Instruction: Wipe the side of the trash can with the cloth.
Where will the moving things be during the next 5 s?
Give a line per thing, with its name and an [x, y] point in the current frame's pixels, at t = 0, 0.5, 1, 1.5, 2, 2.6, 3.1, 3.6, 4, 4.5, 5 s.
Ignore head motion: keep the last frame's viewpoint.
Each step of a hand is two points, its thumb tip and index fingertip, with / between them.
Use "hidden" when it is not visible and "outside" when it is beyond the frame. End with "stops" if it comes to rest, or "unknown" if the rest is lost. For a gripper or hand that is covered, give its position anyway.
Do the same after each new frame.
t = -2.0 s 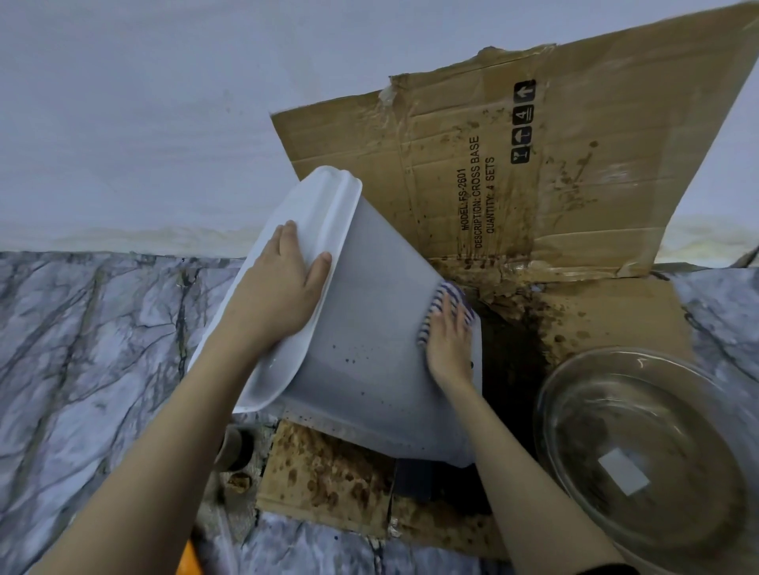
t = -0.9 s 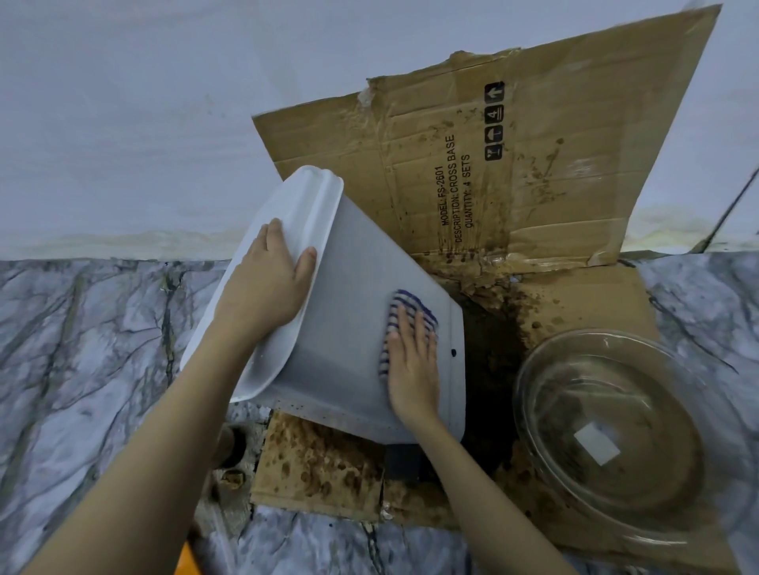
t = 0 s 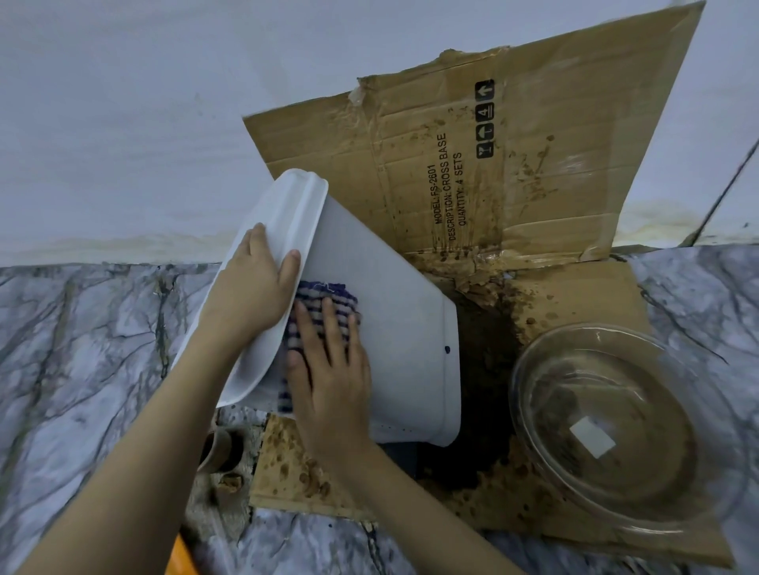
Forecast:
white and gray pedal trash can: [325, 318] [330, 316] [354, 308] [416, 313] [420, 315] [410, 263] [412, 263] [417, 262] [419, 263] stops
blue and white checked cloth: [318, 326] [455, 372] [434, 306] [511, 275] [518, 287] [465, 191] [457, 265] [464, 297] [462, 362] [455, 241] [452, 237]
left hand: [294, 249]/[258, 220] [312, 245]/[274, 215] [374, 240]/[336, 202] [489, 261]/[461, 214] [417, 306]/[415, 282] [397, 118]/[395, 160] [432, 144]/[415, 131] [435, 137]/[419, 129] [439, 137]/[420, 130] [444, 138]/[422, 132] [400, 146]/[393, 134]
right hand: [294, 348]/[303, 300] [439, 371]/[458, 362] [444, 303]/[441, 284] [516, 272]/[515, 243] [519, 296]/[526, 255] [434, 215]/[463, 183] [445, 267]/[489, 233] [457, 294]/[499, 266] [464, 351]/[496, 321] [420, 256]/[439, 211] [415, 249]/[452, 208]

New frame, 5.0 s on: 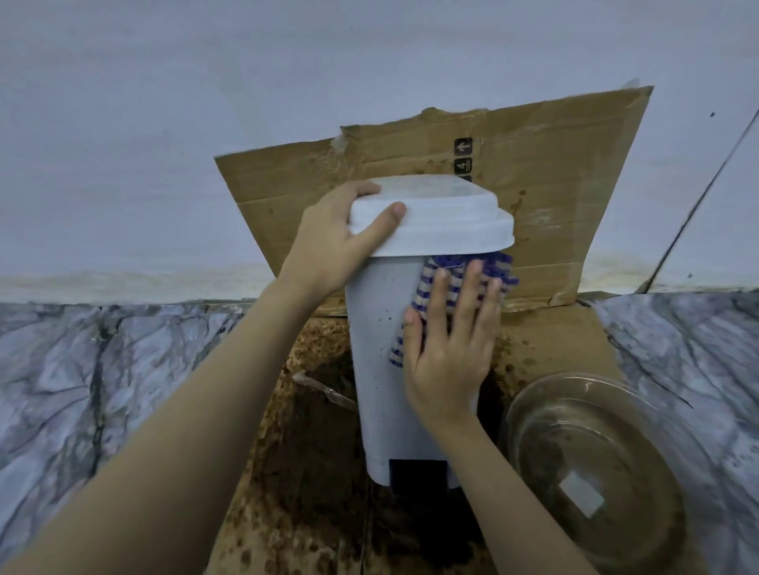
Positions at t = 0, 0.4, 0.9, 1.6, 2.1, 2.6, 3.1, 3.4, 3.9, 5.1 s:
white and gray pedal trash can: [421, 322] [423, 321] [424, 320] [424, 324] [422, 325] [423, 331] [420, 365] [429, 406] [423, 398] [482, 376]
blue and white checked cloth: [451, 296] [425, 303] [411, 342] [460, 378] [460, 413] [488, 323] [497, 349] [408, 375] [392, 383] [436, 412]
left hand: [401, 204]/[386, 188] [392, 199]/[384, 187] [392, 195]/[384, 186] [385, 196]/[380, 187] [380, 195]/[378, 189] [378, 205]/[374, 193] [366, 305]/[355, 263] [334, 382]/[345, 331] [443, 353]/[428, 300] [426, 400]/[411, 360]
right hand: [409, 307]/[453, 268] [393, 317]/[415, 273] [361, 363]/[391, 316] [438, 372]/[505, 332] [442, 412]/[499, 368] [491, 312]/[519, 285] [464, 350]/[492, 293] [350, 370]/[372, 314] [487, 320]/[463, 281] [532, 324]/[534, 280]

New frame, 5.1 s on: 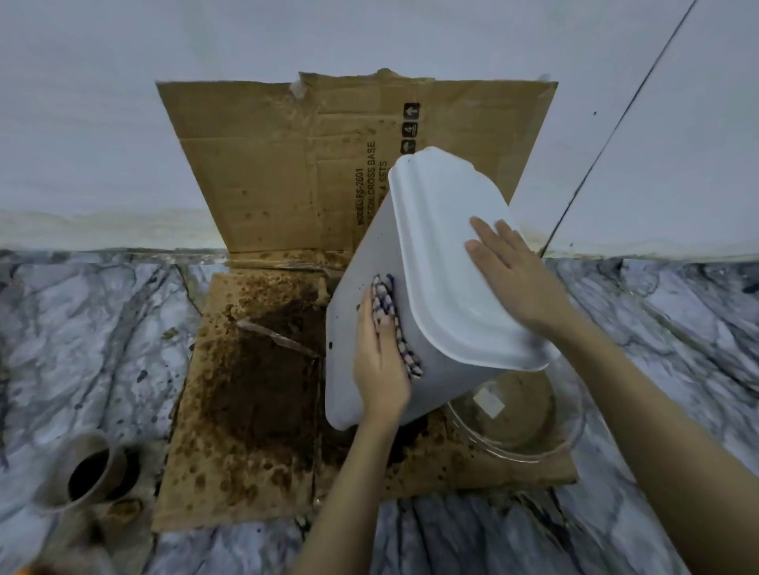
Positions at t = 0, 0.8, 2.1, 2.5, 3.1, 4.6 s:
blue and white checked cloth: [391, 320] [350, 365] [367, 333] [410, 270] [345, 332] [364, 312]
left hand: [385, 309]/[370, 282] [340, 357]/[334, 342] [365, 318]/[352, 300] [413, 256]/[398, 227] [348, 314]/[344, 302] [364, 297]/[352, 278]
right hand: [469, 244]/[470, 216] [476, 240]/[476, 213] [491, 240]/[488, 213] [492, 241]/[490, 214] [476, 241]/[475, 213] [480, 242]/[472, 213]

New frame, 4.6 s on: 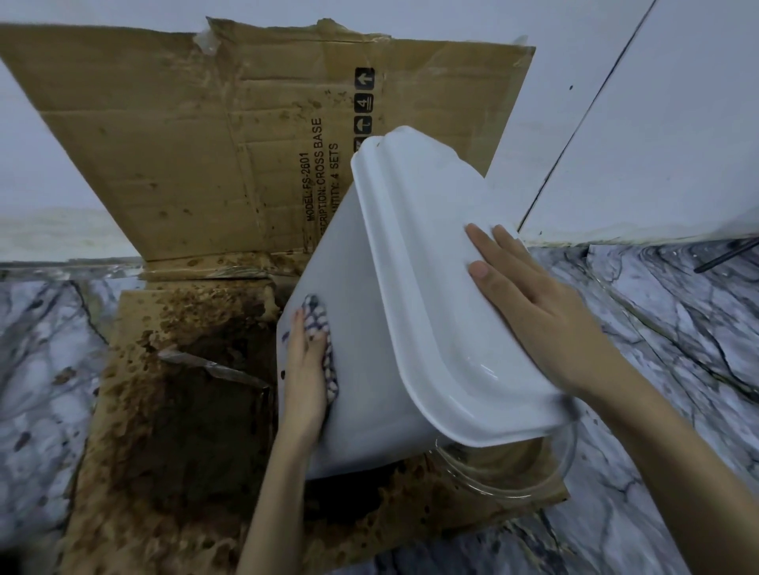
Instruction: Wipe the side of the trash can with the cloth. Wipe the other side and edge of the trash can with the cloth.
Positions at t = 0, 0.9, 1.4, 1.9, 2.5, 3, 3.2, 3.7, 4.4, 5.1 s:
white and gray pedal trash can: [409, 312] [398, 313] [375, 328] [341, 360] [354, 359] [337, 350] [329, 353] [262, 316] [247, 367] [247, 345]
blue and white checked cloth: [319, 341] [315, 404] [275, 419] [268, 316] [290, 337] [399, 355] [402, 356] [399, 238] [395, 316] [412, 268]
left hand: [317, 323]/[301, 297] [310, 377]/[286, 364] [257, 397]/[263, 377] [297, 270]/[295, 234] [194, 248]/[222, 254] [293, 234]/[275, 272] [277, 239]/[267, 277] [197, 233]/[159, 275] [74, 212]/outside [38, 208]/[12, 261]
right hand: [480, 264]/[459, 217] [441, 259]/[437, 214] [380, 275]/[388, 220] [392, 240]/[375, 198] [273, 333]/[309, 270] [348, 367]/[404, 296] [348, 381]/[400, 299] [384, 254]/[380, 191] [365, 310]/[422, 260] [398, 264]/[444, 228]

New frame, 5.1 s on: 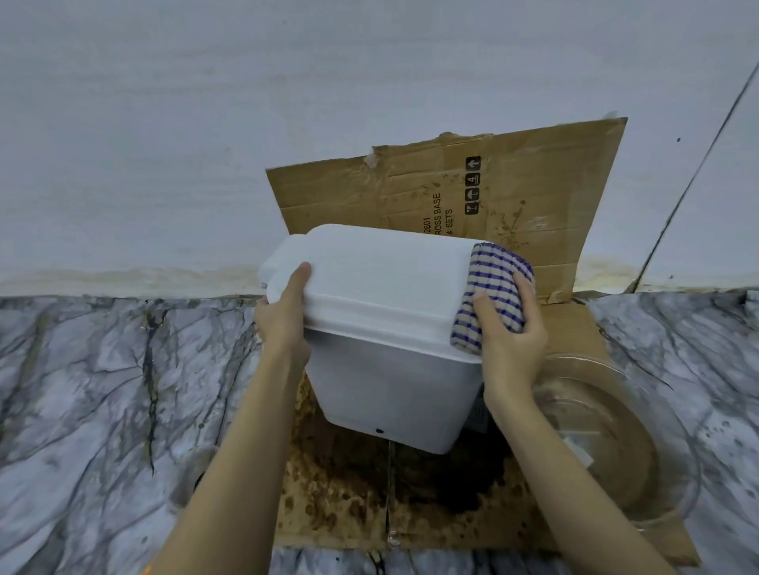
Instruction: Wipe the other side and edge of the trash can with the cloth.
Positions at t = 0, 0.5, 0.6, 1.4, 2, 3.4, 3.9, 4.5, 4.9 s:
white and gray pedal trash can: [391, 332] [397, 329] [397, 333] [400, 327] [401, 326] [439, 319] [447, 330] [449, 334] [450, 337]
blue and white checked cloth: [491, 293] [503, 282] [506, 288] [514, 282] [495, 307] [498, 251] [502, 315] [517, 341] [514, 326]
left hand: [308, 261]/[284, 287] [323, 292]/[276, 323] [321, 289]/[264, 328] [333, 264]/[295, 268] [366, 249]/[328, 250] [417, 283]/[384, 299] [432, 306]/[408, 273] stops
right hand: [480, 289]/[516, 268] [494, 277]/[512, 254] [499, 282]/[521, 261] [499, 275]/[547, 270] [477, 304]/[530, 306] [489, 264]/[509, 245] [499, 331]/[509, 280] [508, 326]/[516, 292] [511, 314]/[515, 285]

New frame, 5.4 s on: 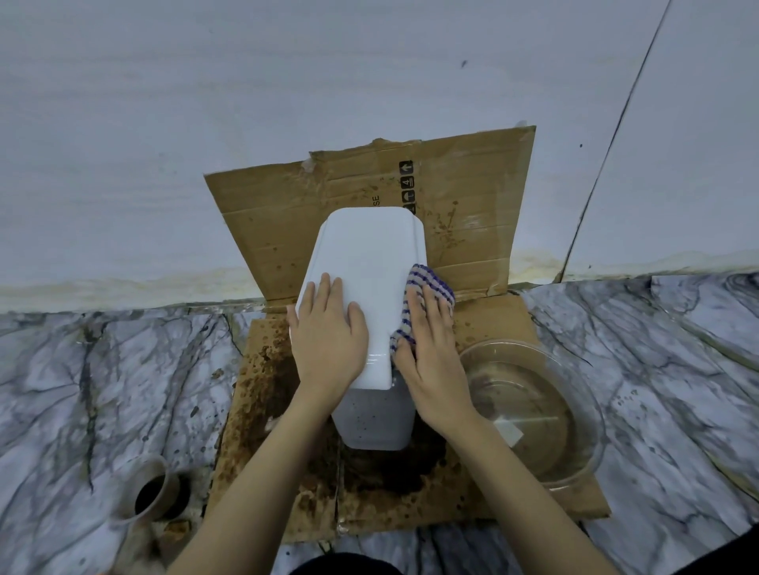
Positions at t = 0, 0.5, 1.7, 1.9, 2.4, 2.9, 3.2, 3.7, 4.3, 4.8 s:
white and gray pedal trash can: [368, 322] [366, 325] [372, 292] [371, 287] [376, 287] [374, 284] stops
blue and white checked cloth: [422, 306] [402, 316] [418, 263] [389, 296] [363, 298] [360, 299] [372, 279] [370, 288] [372, 340] [379, 370]
left hand: [351, 298]/[332, 272] [330, 294]/[337, 276] [350, 213]/[357, 210] [359, 202]/[363, 201] [364, 183]/[360, 196] [364, 189]/[361, 192] [383, 209]/[365, 190] stops
right hand: [399, 334]/[418, 285] [364, 342]/[376, 297] [414, 260]/[450, 240] [372, 304]/[413, 275] [335, 312]/[347, 273] [330, 314]/[340, 276] [347, 286]/[371, 251] [343, 300]/[357, 261] [346, 353]/[352, 318] [355, 386]/[354, 352]

